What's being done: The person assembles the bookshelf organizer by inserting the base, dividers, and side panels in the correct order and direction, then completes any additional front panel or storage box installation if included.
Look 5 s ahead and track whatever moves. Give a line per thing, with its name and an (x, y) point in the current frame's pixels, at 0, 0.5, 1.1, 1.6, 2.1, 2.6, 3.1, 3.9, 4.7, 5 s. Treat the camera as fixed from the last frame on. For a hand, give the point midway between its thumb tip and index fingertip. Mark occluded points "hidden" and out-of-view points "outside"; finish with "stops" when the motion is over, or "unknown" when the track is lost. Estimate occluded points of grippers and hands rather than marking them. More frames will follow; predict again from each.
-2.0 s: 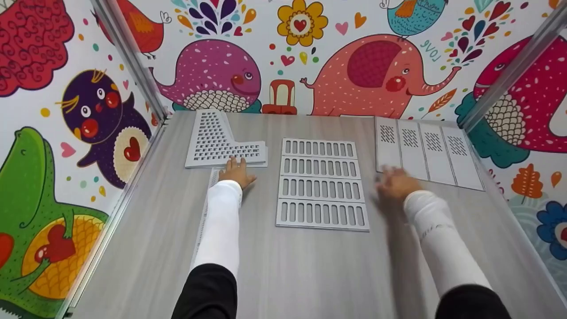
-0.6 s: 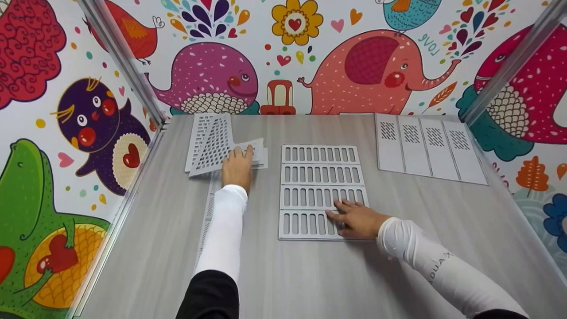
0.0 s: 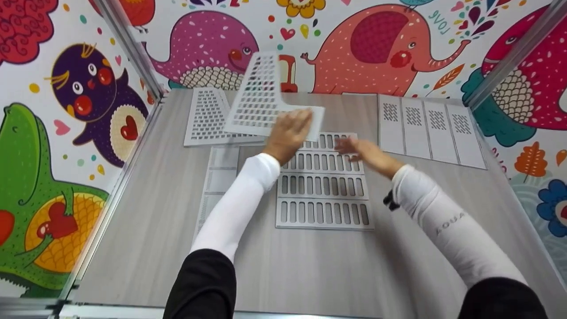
gray slotted base plate: (322, 178) (322, 178) (322, 177) (314, 183) (308, 187) stops
gray L-shaped lattice divider: (261, 102) (322, 115) (385, 88) (379, 103) (369, 112) (373, 118) (381, 119) (382, 115) (379, 116) (369, 116)
left hand: (306, 125) (357, 177) (326, 182) (312, 187) (306, 185) stops
right hand: (340, 144) (337, 134) (386, 108) (387, 118) (386, 128) (389, 133) (396, 136) (396, 132) (396, 130) (389, 130)

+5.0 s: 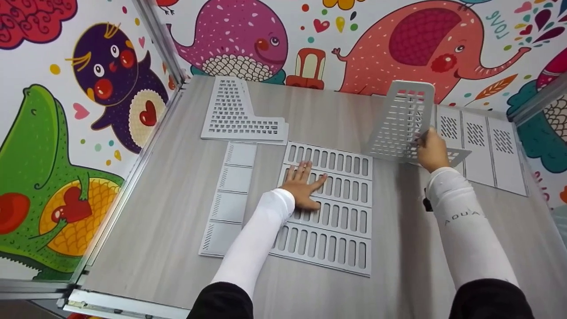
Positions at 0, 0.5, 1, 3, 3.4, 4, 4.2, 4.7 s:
gray L-shaped lattice divider: (402, 127) (390, 126) (359, 124) (323, 105) stops
gray L-shaped lattice divider: (231, 113) (231, 113) (231, 113) (231, 113) (231, 113) (231, 113) (230, 119) (219, 112)
left hand: (323, 194) (322, 194) (323, 194) (323, 193) (308, 163) (272, 139) (271, 138) (282, 123)
right hand: (422, 143) (408, 141) (381, 139) unknown

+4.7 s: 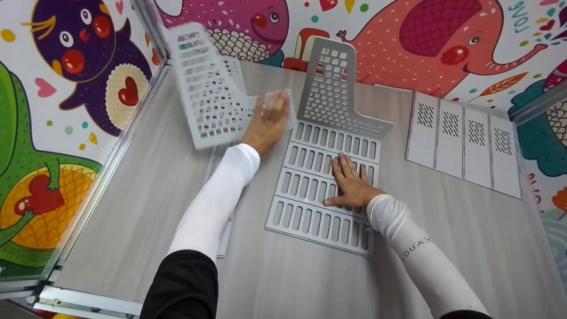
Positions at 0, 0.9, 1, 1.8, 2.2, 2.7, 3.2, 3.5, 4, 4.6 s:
gray L-shaped lattice divider: (209, 96) (314, 115) (317, 114) (402, 130) (419, 140) (433, 148) (432, 143) (432, 143) (411, 142) (392, 133)
left hand: (280, 112) (369, 190) (366, 191) (328, 186) unknown
right hand: (328, 184) (328, 142) (329, 145) (413, 154) (428, 164) (440, 170) (438, 165) (436, 164) (418, 161) (401, 155)

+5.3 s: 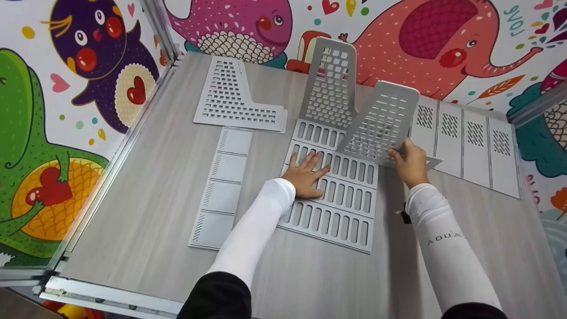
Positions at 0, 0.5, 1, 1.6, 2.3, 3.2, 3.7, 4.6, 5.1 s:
gray L-shaped lattice divider: (381, 128) (368, 125) (359, 121) (335, 116) (327, 112) (329, 103) stops
gray L-shaped lattice divider: (228, 98) (228, 98) (228, 98) (228, 98) (228, 98) (228, 98) (228, 98) (211, 86) (239, 108)
right hand: (391, 153) (382, 151) (374, 150) (354, 143) (343, 137) (321, 192) (321, 190) unknown

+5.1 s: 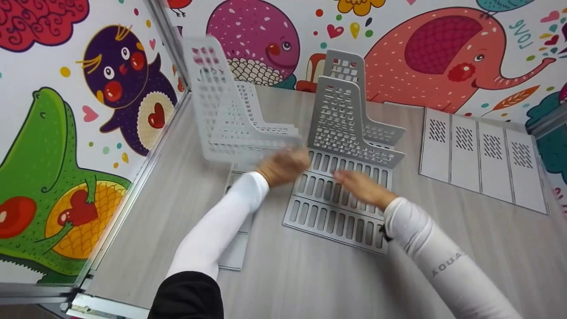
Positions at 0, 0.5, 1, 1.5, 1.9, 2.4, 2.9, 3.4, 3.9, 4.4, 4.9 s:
gray L-shaped lattice divider: (251, 129) (279, 152) (390, 151) (435, 176) (440, 178) (443, 180) (431, 174) (423, 169) (388, 162) (380, 159) (378, 156)
right hand: (333, 174) (298, 171) (406, 170) (444, 194) (449, 197) (451, 197) (438, 193) (431, 190) (399, 182) (392, 181) (392, 181)

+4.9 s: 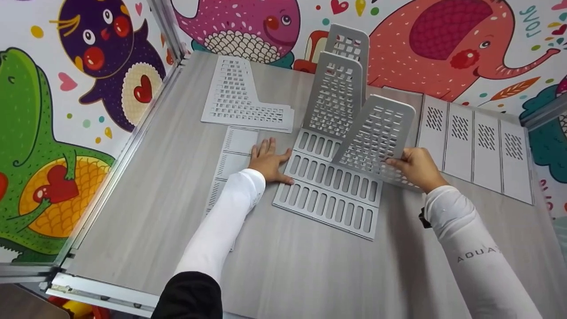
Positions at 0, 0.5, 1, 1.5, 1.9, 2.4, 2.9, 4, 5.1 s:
gray L-shaped lattice divider: (376, 142) (370, 139) (364, 141) (337, 130) (330, 126) (328, 119) stops
right hand: (388, 168) (378, 164) (371, 163) (348, 152) (341, 148) (341, 142) (312, 188) unknown

